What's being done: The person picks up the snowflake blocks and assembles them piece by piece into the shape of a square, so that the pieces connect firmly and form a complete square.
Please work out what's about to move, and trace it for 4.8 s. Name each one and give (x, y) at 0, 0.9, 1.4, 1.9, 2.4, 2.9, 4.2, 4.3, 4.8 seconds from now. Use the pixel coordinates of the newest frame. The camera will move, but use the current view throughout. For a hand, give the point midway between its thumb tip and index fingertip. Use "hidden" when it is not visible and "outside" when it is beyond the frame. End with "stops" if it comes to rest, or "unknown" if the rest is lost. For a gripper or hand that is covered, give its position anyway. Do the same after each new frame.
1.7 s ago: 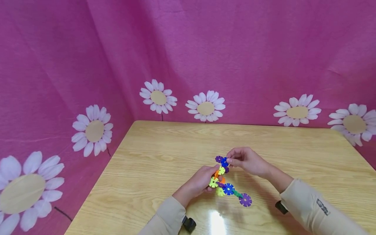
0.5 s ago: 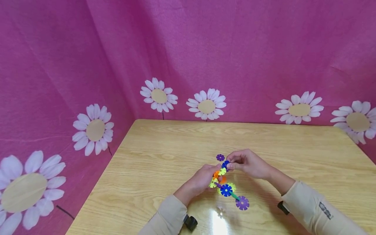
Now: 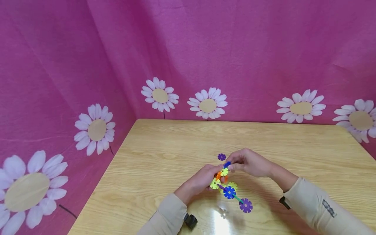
multicolored snowflake block assembly: (222, 187) (222, 189) (223, 190) (220, 190) (220, 192) (220, 192) (225, 197) (225, 197) (220, 196)
blue snowflake block: (227, 165) (224, 169) (224, 169) (223, 168) (225, 170) (226, 171) (226, 172) (226, 172) (221, 172)
yellow snowflake block: (233, 186) (233, 186) (234, 187) (231, 166) (229, 163) (231, 166) (231, 169) (231, 169) (225, 167)
right hand: (228, 165) (229, 168) (235, 184) (232, 162) (230, 158) (230, 159) (228, 161) (228, 162) (233, 162)

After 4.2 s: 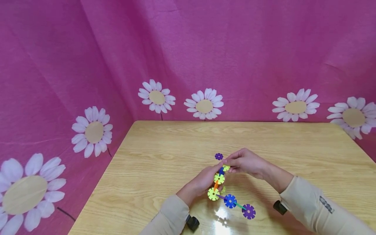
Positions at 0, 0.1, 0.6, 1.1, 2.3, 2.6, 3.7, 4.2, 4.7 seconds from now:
yellow snowflake block: (226, 168) (226, 168) (221, 167) (220, 166) (219, 166) stops
left hand: (224, 169) (224, 169) (221, 168) (221, 168) (218, 167) (218, 166) (218, 165) stops

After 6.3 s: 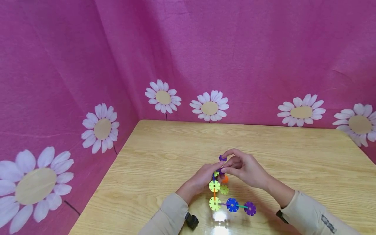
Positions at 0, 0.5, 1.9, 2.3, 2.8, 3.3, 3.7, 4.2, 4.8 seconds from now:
orange snowflake block: (225, 180) (225, 180) (225, 180) (225, 179) (225, 183) (228, 182) (226, 182) (226, 178) (228, 168)
right hand: (223, 163) (225, 162) (225, 177) (225, 177) (225, 176) (228, 181) (227, 180) (228, 173) (230, 164)

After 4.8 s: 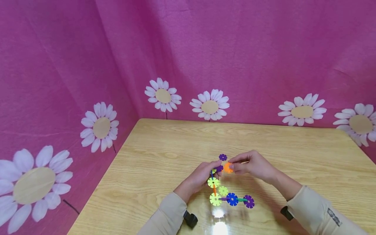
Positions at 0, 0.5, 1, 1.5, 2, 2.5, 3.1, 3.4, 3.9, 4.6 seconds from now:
right hand: (231, 163) (230, 164) (230, 163) (229, 162) (228, 162) (227, 164) (235, 156) (229, 156) (224, 156) (223, 157)

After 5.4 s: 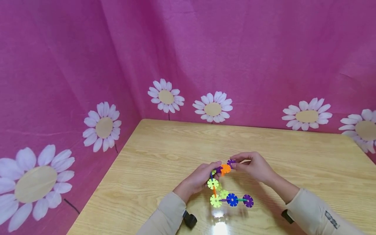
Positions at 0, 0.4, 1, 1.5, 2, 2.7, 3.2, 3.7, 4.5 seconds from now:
multicolored snowflake block assembly: (223, 199) (225, 199) (225, 199) (222, 199) (221, 200) (229, 198) (230, 206) (228, 206) (223, 203)
blue snowflake block: (212, 177) (213, 176) (214, 176) (212, 176) (211, 176) (214, 179) (214, 193) (212, 194) (208, 191)
yellow snowflake block: (214, 172) (214, 172) (215, 172) (214, 172) (213, 173) (213, 175) (211, 187) (208, 188) (204, 186)
purple snowflake block: (219, 170) (219, 170) (220, 169) (218, 170) (218, 170) (219, 171) (217, 182) (214, 182) (210, 180)
orange snowflake block: (226, 169) (226, 169) (227, 169) (225, 170) (225, 169) (226, 168) (223, 176) (220, 177) (216, 176)
purple snowflake block: (231, 163) (236, 166) (235, 166) (234, 168) (233, 168) (233, 165) (228, 172) (225, 173) (221, 170)
left hand: (222, 166) (222, 166) (223, 167) (222, 167) (222, 168) (224, 169) (229, 171) (229, 171) (223, 170)
right hand: (232, 161) (237, 163) (237, 164) (235, 166) (235, 167) (234, 162) (230, 168) (227, 168) (224, 167)

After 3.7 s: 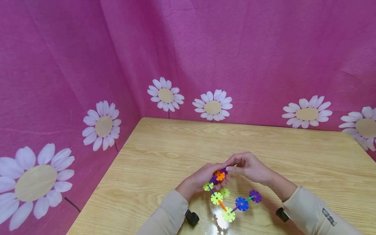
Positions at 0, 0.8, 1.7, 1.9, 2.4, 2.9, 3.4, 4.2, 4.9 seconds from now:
multicolored snowflake block assembly: (228, 204) (223, 201) (223, 199) (223, 199) (222, 199) (223, 200) (222, 202) (221, 204) (224, 207)
orange snowflake block: (220, 176) (215, 174) (215, 173) (215, 173) (215, 173) (215, 174) (215, 174) (214, 176) (213, 178)
purple snowflake block: (224, 172) (220, 168) (220, 167) (220, 167) (219, 167) (220, 168) (220, 169) (219, 170) (217, 171)
orange snowflake block: hidden (224, 171) (224, 166) (224, 165) (224, 161) (225, 162) (225, 164) (224, 166) (222, 167)
left hand: (228, 170) (222, 168) stops
right hand: (227, 166) (224, 166) (225, 162) (226, 161) (227, 156) (227, 157) (226, 160) (225, 161) (223, 161)

